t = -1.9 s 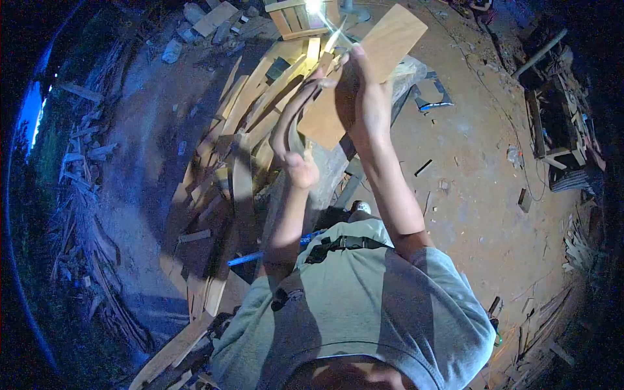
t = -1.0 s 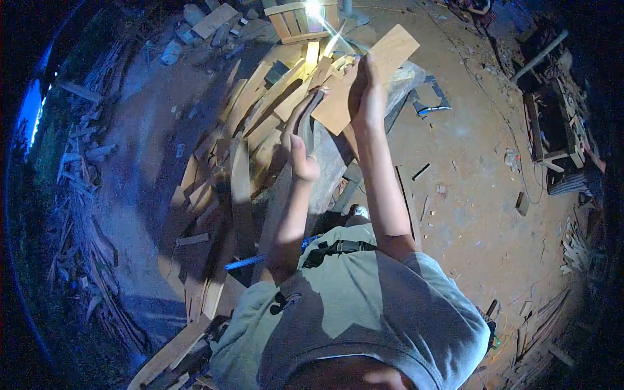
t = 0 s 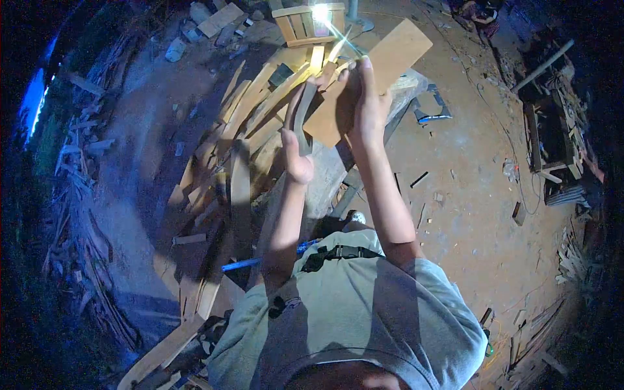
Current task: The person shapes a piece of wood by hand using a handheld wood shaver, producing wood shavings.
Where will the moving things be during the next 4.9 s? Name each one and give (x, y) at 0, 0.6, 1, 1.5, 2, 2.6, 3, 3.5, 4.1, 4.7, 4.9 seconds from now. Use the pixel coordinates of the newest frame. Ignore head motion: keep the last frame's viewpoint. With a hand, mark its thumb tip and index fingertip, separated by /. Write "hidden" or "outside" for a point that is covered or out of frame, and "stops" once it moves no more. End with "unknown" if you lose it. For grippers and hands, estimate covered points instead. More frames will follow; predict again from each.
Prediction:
thin rectangular wooden board: (369, 82) (377, 82) (382, 85) (390, 83) (365, 95) (418, 109) (424, 121) (429, 123) (426, 112) (446, 120) (452, 124)
gray sandpaper strip: (301, 117) (306, 131) (295, 111) (310, 127) (304, 125) (298, 161) (320, 181) (315, 173) (309, 162) (339, 159) (345, 160)
left hand: (282, 133)/(297, 100) (294, 147)/(310, 96) (281, 136)/(299, 78) (304, 146)/(306, 89) (304, 149)/(321, 96) (310, 155)/(295, 120) (340, 205)/(335, 139) (342, 209)/(346, 134) (325, 185)/(314, 124) (337, 193)/(334, 129) (344, 191)/(343, 131)
right hand: (361, 61)/(357, 61) (371, 65)/(362, 65) (383, 68)/(372, 69) (392, 65)/(380, 65) (373, 68)/(359, 72) (447, 85)/(430, 78) (455, 99)/(435, 95) (457, 102)/(442, 93) (464, 97)/(428, 65) (478, 110)/(458, 76) (484, 115)/(463, 82)

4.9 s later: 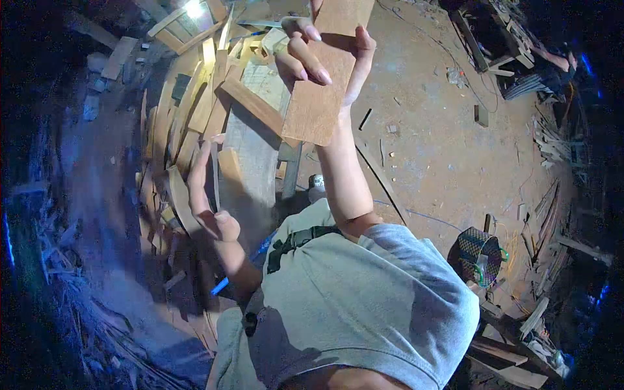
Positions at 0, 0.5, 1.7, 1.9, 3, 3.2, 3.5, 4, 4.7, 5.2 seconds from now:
thin rectangular wooden board: (329, 63) (295, 43) (288, 55) (253, 73) (231, 88) (238, 80) (223, 91) (222, 88) (214, 61) (206, 75)
gray sandpaper strip: (215, 175) (201, 150) (226, 176) (227, 166) (166, 171) (205, 149) (166, 168) (162, 165) (158, 171) (158, 159)
left hand: (221, 215)/(206, 140) (209, 179)/(184, 117) (187, 145)/(198, 130) (188, 155)/(206, 136) (169, 225)/(160, 162) (190, 213)/(187, 169) (182, 199)/(168, 146) (158, 198)/(155, 132) (176, 202)/(150, 140) (164, 188)/(151, 129)
right hand: (372, 32)/(319, 5) (331, 20)/(274, 41) (353, 34)/(278, 33) (282, 33)/(232, 39) (259, 37)/(215, 54) (259, 27)/(217, 43) (235, 38)/(206, 57) (232, 35)/(206, 66) (223, 15)/(204, 37) (200, 32)/(186, 56)

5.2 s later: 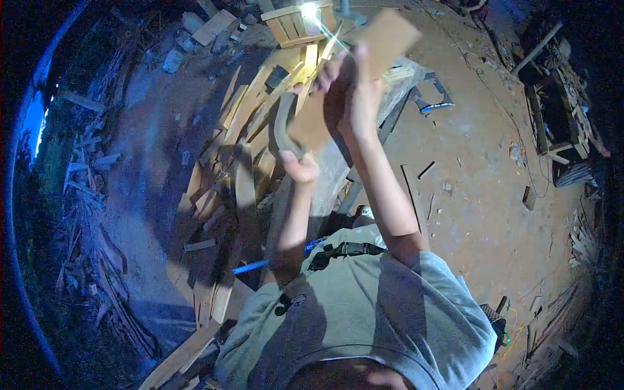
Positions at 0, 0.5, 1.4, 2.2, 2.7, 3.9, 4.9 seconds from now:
thin rectangular wooden board: (354, 80) (340, 82) (348, 84) (391, 72) (377, 84) (371, 92) (374, 78)
gray sandpaper strip: (283, 125) (286, 112) (288, 108) (320, 97) (318, 104) (309, 113) (305, 110)
left hand: (282, 150)/(283, 98) (275, 111)/(283, 78) (285, 119)/(293, 87) (320, 110)/(329, 78) (316, 122)/(324, 89) (305, 136)/(319, 90) (310, 137)/(308, 86)
right hand: (365, 46)/(340, 56) (347, 51)/(335, 63) (357, 56)/(345, 60) (409, 45)/(392, 49) (382, 54)/(368, 65) (381, 62)/(367, 72) (385, 48)/(368, 58)

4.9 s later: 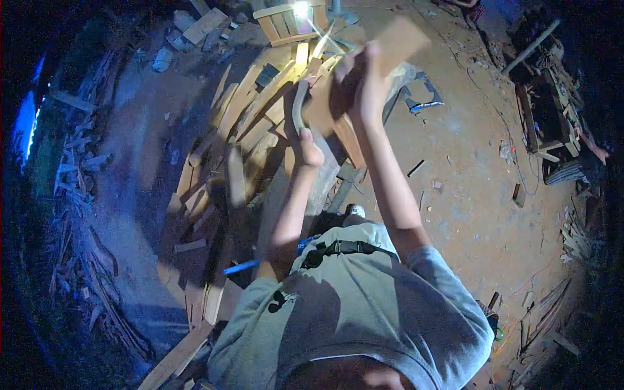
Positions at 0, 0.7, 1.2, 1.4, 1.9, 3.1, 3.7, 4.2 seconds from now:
thin rectangular wooden board: (367, 76) (367, 94) (370, 85) (378, 80) (360, 89) (368, 89) (372, 87) (363, 88)
gray sandpaper strip: (297, 107) (296, 110) (302, 112) (304, 116) (292, 113) (296, 118) (298, 117) (284, 115)
left hand: (302, 134)/(300, 84) (306, 135)/(303, 83) (319, 136)/(308, 83) (307, 133)/(307, 94) (289, 137)/(292, 105) (299, 141)/(298, 96) (283, 142)/(291, 102) (304, 140)/(284, 98)
right hand: (378, 47)/(360, 56) (382, 60)/(363, 71) (388, 55)/(370, 63) (393, 57)/(374, 65) (373, 54)/(356, 66) (376, 57)/(356, 67) (397, 58)/(371, 64) (384, 54)/(362, 62)

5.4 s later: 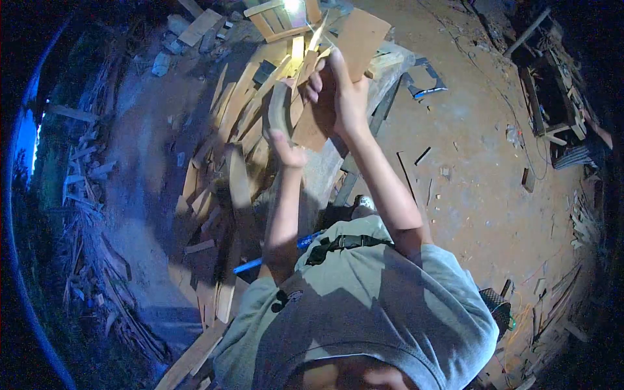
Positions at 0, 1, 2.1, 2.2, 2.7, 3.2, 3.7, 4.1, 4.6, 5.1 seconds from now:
thin rectangular wooden board: (340, 80) (397, 99) (358, 95) (365, 80) (349, 88) (342, 87) (357, 74) (337, 82) (347, 81) (357, 72)
gray sandpaper strip: (279, 111) (307, 171) (275, 122) (290, 133) (277, 124) (266, 128) (274, 132) (270, 120) (279, 135) (283, 119)
left hand: (271, 132)/(276, 85) (319, 193)/(321, 121) (272, 147)/(282, 98) (305, 156)/(289, 102) (271, 154)/(270, 108) (278, 156)/(266, 111) (259, 156)/(260, 118) (275, 144)/(275, 101) (301, 148)/(284, 93) (272, 141)/(272, 102)
right hand: (339, 52)/(327, 67) (432, 66)/(410, 66) (383, 58)/(353, 66) (391, 48)/(362, 55) (369, 49)/(342, 60) (352, 53)/(330, 64) (378, 46)/(348, 54) (351, 45)/(329, 59) (371, 52)/(346, 57) (378, 45)/(354, 51)

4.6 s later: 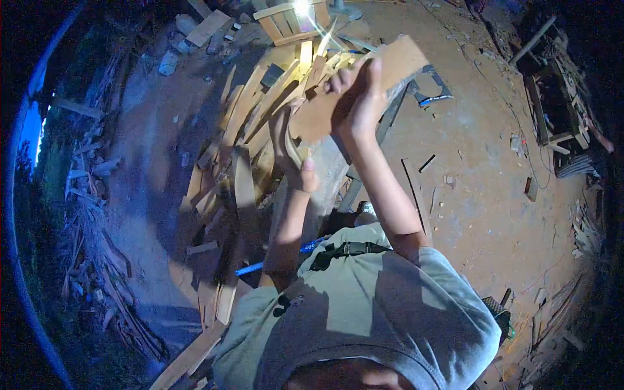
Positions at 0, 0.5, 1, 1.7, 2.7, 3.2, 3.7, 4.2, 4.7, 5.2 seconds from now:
thin rectangular wooden board: (359, 90) (369, 81) (358, 86) (444, 131) (430, 107) (424, 115) (422, 117) (409, 105) (403, 105) (379, 107)
gray sandpaper strip: (291, 141) (294, 124) (291, 107) (324, 136) (319, 105) (334, 133) (327, 132) (322, 125) (307, 118) (275, 110)
left hand: (313, 155)/(296, 99) (283, 147)/(283, 107) (280, 125)/(282, 97) (327, 135)/(326, 128) (300, 97)/(318, 89) (323, 162)/(323, 118) (323, 159)/(312, 110) (331, 145)/(315, 105) (319, 141)/(297, 93) (271, 138)/(263, 80)
right hand: (383, 61)/(358, 65) (391, 55)/(367, 60) (367, 58)/(349, 69) (467, 119)/(450, 114) (448, 94)/(433, 84) (461, 101)/(433, 87) (469, 109)/(436, 90) (455, 91)/(421, 80) (445, 86)/(412, 77) (420, 84)/(387, 79)

